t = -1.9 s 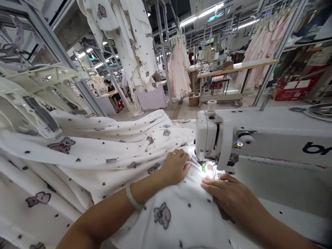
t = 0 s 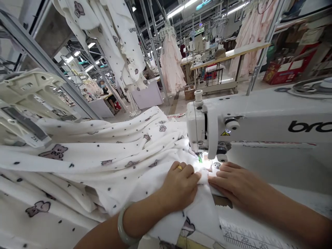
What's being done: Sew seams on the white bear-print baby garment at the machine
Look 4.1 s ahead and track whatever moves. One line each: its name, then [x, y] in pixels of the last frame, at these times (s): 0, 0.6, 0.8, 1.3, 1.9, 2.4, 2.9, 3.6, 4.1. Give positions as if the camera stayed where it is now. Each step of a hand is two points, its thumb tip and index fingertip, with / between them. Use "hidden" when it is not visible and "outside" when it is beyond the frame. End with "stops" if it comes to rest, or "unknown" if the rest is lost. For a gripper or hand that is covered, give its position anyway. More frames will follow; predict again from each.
white bear-print baby garment: [143, 165] [143, 165] [143, 163] [144, 159] [142, 158] [143, 156] [143, 157] [142, 154] [142, 154]
left hand: [193, 180]/[200, 175] [194, 183]/[204, 179] [196, 183]/[203, 179] [194, 171]/[199, 169] [191, 197]/[200, 176] [189, 175]/[197, 173] [196, 185]/[205, 179] [196, 175]/[201, 173] [201, 182]/[204, 182]
right hand: [213, 181]/[219, 191] [214, 180]/[218, 189] [213, 181]/[205, 175] [211, 176]/[203, 167] [214, 206]/[206, 206] [212, 199]/[202, 199] [214, 207]/[208, 211] [214, 196]/[206, 196] [212, 188]/[207, 189]

